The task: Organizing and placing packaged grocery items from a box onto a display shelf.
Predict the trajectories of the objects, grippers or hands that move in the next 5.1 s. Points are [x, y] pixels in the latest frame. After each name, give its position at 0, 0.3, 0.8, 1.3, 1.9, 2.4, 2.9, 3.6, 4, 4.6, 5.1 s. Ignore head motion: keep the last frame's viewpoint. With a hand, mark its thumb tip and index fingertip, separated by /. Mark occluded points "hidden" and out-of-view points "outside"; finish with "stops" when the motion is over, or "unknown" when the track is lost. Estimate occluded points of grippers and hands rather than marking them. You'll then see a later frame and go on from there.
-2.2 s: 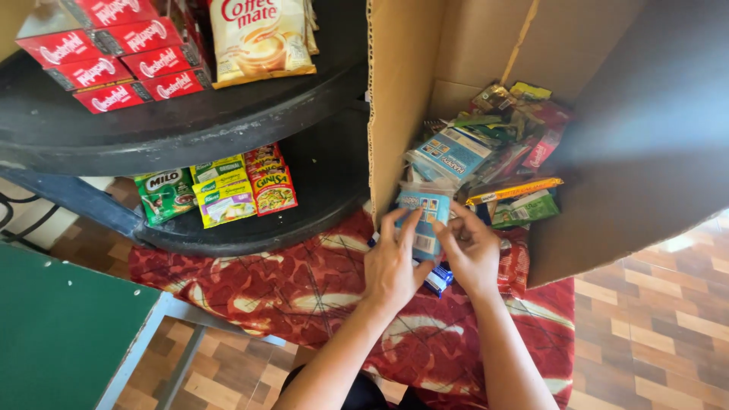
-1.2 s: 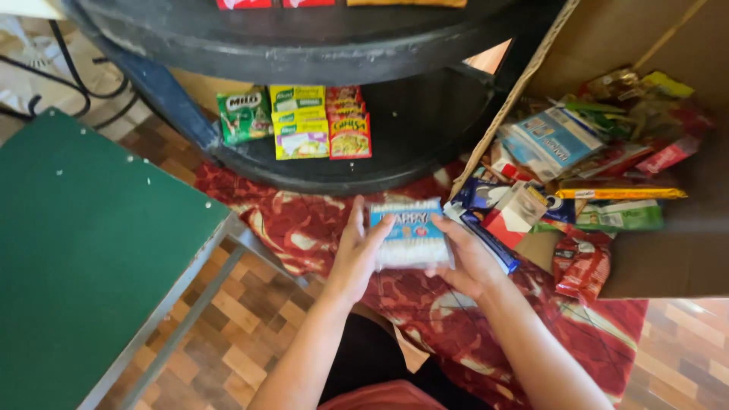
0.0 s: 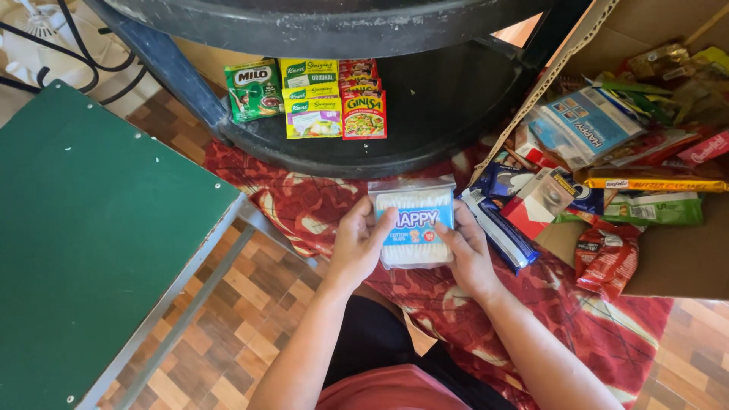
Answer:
Happy cotton buds pack with blue label: [413, 224] [417, 238] [422, 208] [415, 232] [416, 244] [411, 212] [409, 212] [409, 213] [409, 229] [411, 266] [415, 269]
left hand: [395, 213]/[399, 198] [394, 207]/[405, 205] [372, 206]/[381, 211] [380, 207]/[395, 214] [396, 210]/[385, 224] [385, 214]/[376, 182] [421, 254]/[386, 177] [396, 250]/[380, 193] [385, 237]/[383, 203] [401, 247]/[407, 229] [401, 242]/[405, 237]
right hand: [440, 227]/[434, 206] [438, 234]/[434, 198] [447, 216]/[439, 202] [464, 219]/[438, 222] [461, 227]/[438, 220] [445, 216]/[433, 191] [441, 227]/[431, 193] [445, 223]/[431, 198] [444, 227]/[430, 199] [429, 241]/[418, 228] [431, 234]/[422, 234]

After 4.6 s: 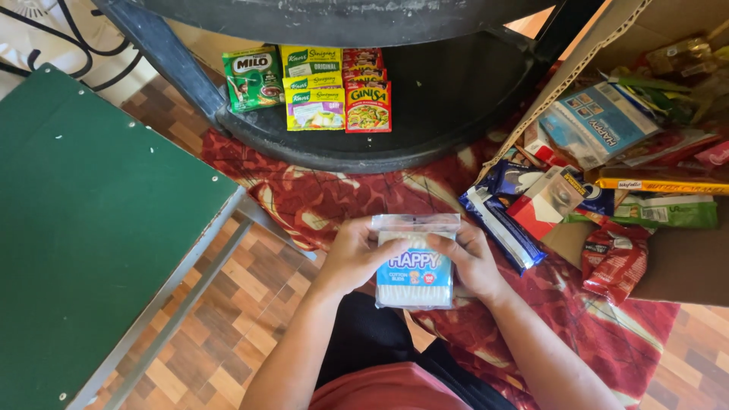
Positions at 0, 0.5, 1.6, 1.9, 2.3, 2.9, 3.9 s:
Happy cotton buds pack with blue label: [415, 264] [419, 267] [411, 213] [411, 214] [409, 212] [398, 205] [327, 135]
left hand: [406, 245]/[411, 227] [405, 240]/[410, 235] [409, 255]/[356, 172] [404, 257]/[357, 172] [404, 252]/[395, 201] [394, 236]/[371, 183] [315, 173]/[291, 145]
right hand: [433, 240]/[422, 226] [435, 232]/[426, 231] [417, 252]/[423, 194] [417, 253]/[428, 188] [423, 245]/[433, 188] [421, 247]/[439, 179] [346, 169]/[363, 125]

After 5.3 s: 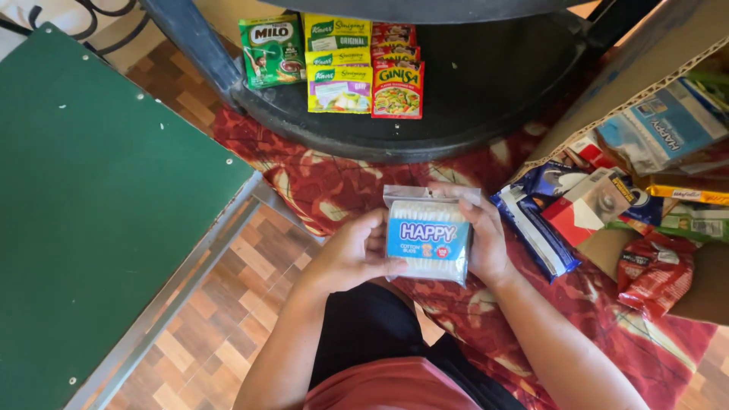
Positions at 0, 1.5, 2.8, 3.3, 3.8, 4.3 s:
Happy cotton buds pack with blue label: [428, 236] [414, 215] [425, 205] [426, 204] [427, 188] [435, 203]
left hand: [403, 268]/[404, 228] [423, 252]/[364, 153] [411, 245]/[396, 173] [413, 241]/[405, 184] [408, 224]/[395, 195] [415, 229]/[412, 194]
right hand: [466, 205]/[440, 191] [432, 228]/[426, 179] [447, 226]/[461, 160] [453, 196]/[462, 163] [435, 214]/[468, 155] [454, 226]/[461, 161]

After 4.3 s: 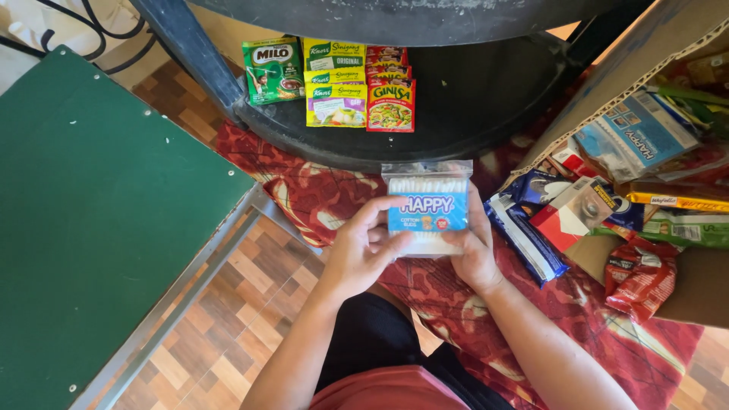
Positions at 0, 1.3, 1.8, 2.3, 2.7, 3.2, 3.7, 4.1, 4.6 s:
Happy cotton buds pack with blue label: [427, 211] [442, 155] [457, 135] [450, 108] [449, 105] [444, 90] stops
left hand: [409, 236]/[405, 203] [421, 175]/[412, 165] [445, 162]/[433, 145] [440, 156]/[438, 127] [438, 150]/[435, 122] [433, 139]/[429, 117] [432, 139]/[426, 116] stops
right hand: [446, 233]/[451, 170] [455, 196]/[467, 168] [447, 178]/[471, 139] [446, 168]/[462, 124] [448, 166]/[458, 129] [450, 138]/[456, 114] [447, 131]/[451, 115] [444, 132]/[448, 114] [481, 145]/[482, 124]

